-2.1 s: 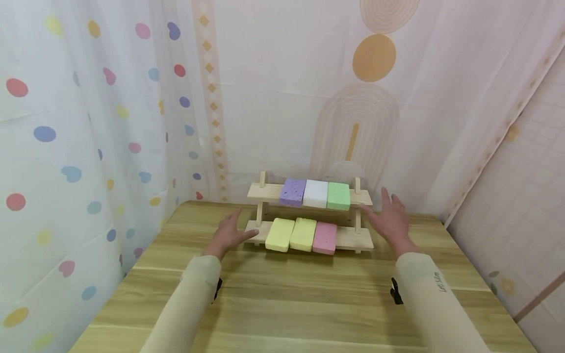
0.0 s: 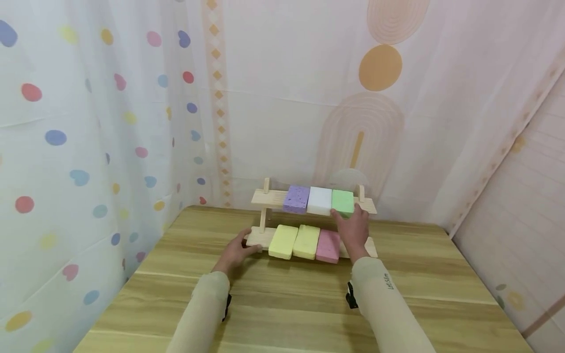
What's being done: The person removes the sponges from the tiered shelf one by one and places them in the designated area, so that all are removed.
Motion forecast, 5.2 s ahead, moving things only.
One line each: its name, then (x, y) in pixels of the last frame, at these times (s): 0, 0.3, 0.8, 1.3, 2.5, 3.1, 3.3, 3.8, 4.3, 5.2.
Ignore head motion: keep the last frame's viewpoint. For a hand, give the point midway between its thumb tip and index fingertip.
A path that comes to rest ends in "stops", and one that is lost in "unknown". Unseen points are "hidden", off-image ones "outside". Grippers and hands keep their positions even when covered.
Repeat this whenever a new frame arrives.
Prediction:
green sponge: (343, 202) (343, 201) (352, 203) (380, 201) (397, 239) (394, 249) stops
right hand: (330, 205) (330, 206) (341, 209) (367, 207) (385, 243) (383, 254) (383, 256) (385, 252) (383, 229) (352, 198)

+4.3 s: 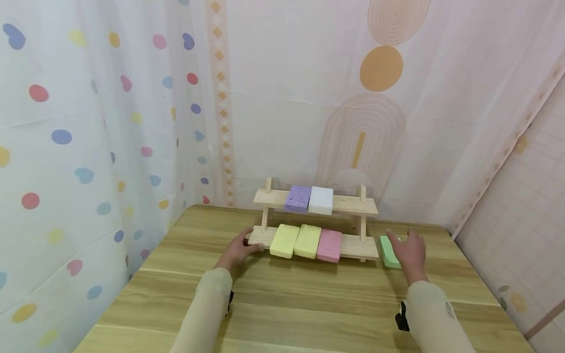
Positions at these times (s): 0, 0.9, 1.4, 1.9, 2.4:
right hand: (384, 229) (354, 198) (328, 196) (313, 200) (309, 201)

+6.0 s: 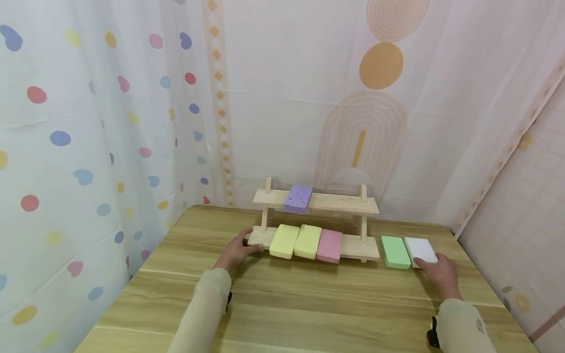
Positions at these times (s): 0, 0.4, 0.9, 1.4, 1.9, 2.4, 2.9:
right hand: (412, 255) (411, 257) (416, 242) (403, 222) (382, 209) (353, 198) (314, 198)

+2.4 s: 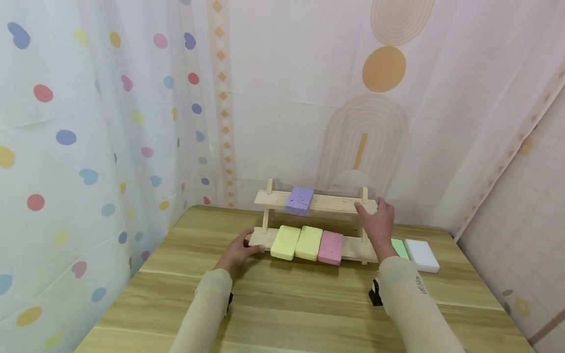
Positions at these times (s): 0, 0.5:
right hand: (354, 200) (315, 199)

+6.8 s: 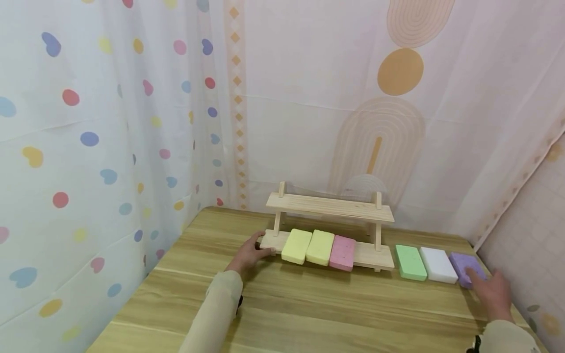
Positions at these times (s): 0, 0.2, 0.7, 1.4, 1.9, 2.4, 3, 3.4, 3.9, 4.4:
right hand: (467, 268) (468, 264) (453, 251) (402, 238) (363, 244) (340, 251) (331, 256) (333, 256) (332, 256) (340, 258)

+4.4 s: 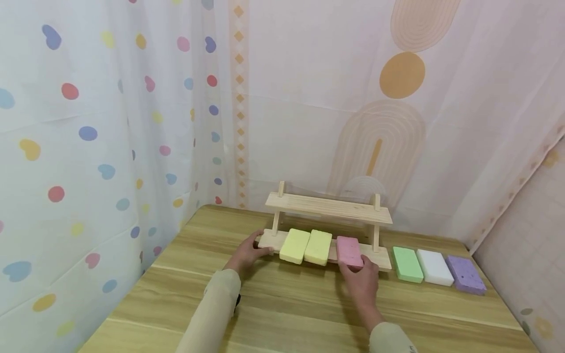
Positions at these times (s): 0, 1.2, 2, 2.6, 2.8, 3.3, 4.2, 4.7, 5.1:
pink sponge: (350, 252) (388, 261) (411, 275) (418, 287) (420, 291) (419, 296) stops
right hand: (338, 259) (378, 267) (400, 280) (406, 290) (409, 295) (406, 298) (398, 275) (371, 259) (355, 253)

